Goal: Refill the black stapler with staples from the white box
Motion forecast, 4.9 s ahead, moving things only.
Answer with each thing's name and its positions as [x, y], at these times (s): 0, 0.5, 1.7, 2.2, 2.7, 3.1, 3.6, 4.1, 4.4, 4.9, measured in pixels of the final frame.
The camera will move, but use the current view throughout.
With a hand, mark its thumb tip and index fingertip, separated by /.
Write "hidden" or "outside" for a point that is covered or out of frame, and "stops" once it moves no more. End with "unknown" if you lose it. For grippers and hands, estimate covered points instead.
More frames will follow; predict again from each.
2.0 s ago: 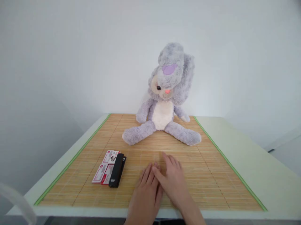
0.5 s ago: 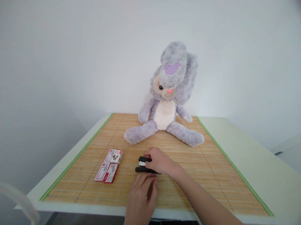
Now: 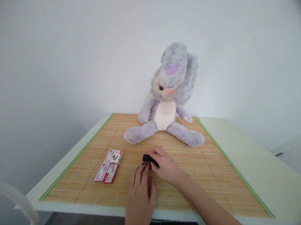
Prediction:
black stapler: [150, 161] [149, 161] [168, 161] stops
white and red staple box: [111, 173] [111, 173] [111, 173] [111, 173] [111, 173] [112, 172] [156, 182] [163, 180] stops
left hand: [152, 181]/[151, 166] [152, 182]/[152, 168] [151, 180]/[155, 167] [152, 180]/[157, 167] [147, 181]/[153, 171] [121, 184]/[118, 169] [149, 189]/[154, 176] [157, 190]/[158, 176] [152, 187]/[154, 177] [151, 187]/[153, 177]
right hand: [154, 163]/[145, 151] [148, 164]/[148, 158] [192, 165]/[191, 154] [191, 166]/[191, 155] [189, 165]/[190, 154] [188, 166]/[195, 153] [172, 184]/[169, 180] [172, 181]/[172, 182] [170, 188]/[165, 175] [165, 179]/[162, 178]

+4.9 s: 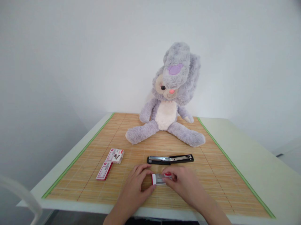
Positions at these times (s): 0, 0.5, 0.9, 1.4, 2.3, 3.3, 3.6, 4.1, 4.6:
black stapler: [170, 160] [170, 160] [170, 160] [170, 160] [171, 165] [172, 166] [173, 165] [166, 164] [157, 165]
strip of metal staples: hidden [162, 177] hidden hidden [160, 165] [160, 166] hidden hidden hidden
left hand: [152, 186]/[154, 177] [152, 186]/[154, 176] [154, 187]/[156, 175] [165, 191]/[165, 178] [154, 172]/[155, 164] stops
right hand: [166, 179]/[163, 177] [169, 176]/[167, 178] [180, 181]/[176, 172] [174, 186]/[172, 182] [164, 165]/[162, 165] [175, 170]/[171, 163] [192, 164]/[190, 157] [168, 161]/[172, 162] [159, 169]/[155, 166]

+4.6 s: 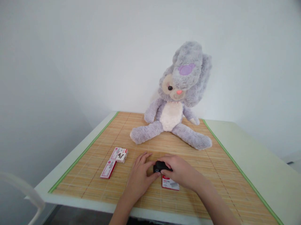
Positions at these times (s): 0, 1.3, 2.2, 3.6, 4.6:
black stapler: [161, 167] [178, 170] [173, 174] stops
white and red staple box: [170, 183] [153, 180] [166, 181] [166, 180] hidden
white box with pink border: [115, 154] [115, 154] [115, 154] hidden [165, 178]
left hand: [159, 174]/[158, 165] [158, 193]/[154, 171] [168, 193]/[167, 174] unknown
right hand: [163, 171]/[159, 168] [180, 176]/[179, 171] [177, 193]/[175, 177] [178, 194]/[178, 171] [178, 194]/[176, 175]

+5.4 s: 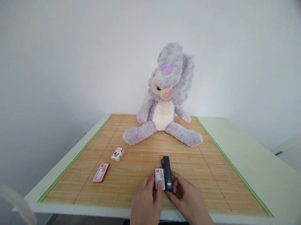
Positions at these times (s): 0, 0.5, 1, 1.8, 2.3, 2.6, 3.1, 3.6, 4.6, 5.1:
white box with pink border: [101, 173] [101, 173] [126, 174] [159, 181] [159, 180] stops
small white binder clip box: [118, 154] [118, 154] [118, 154] [118, 154] [118, 154] [118, 154] [120, 154] [150, 160] [159, 162] [159, 162]
left hand: [160, 183]/[160, 179] [123, 175]/[119, 167] [130, 175]/[127, 167] [159, 196]/[157, 173] [161, 192]/[160, 175] [161, 192]/[157, 174] [116, 154]/[117, 155] [149, 159]/[150, 159] [150, 162]/[152, 160] [160, 176]/[156, 165]

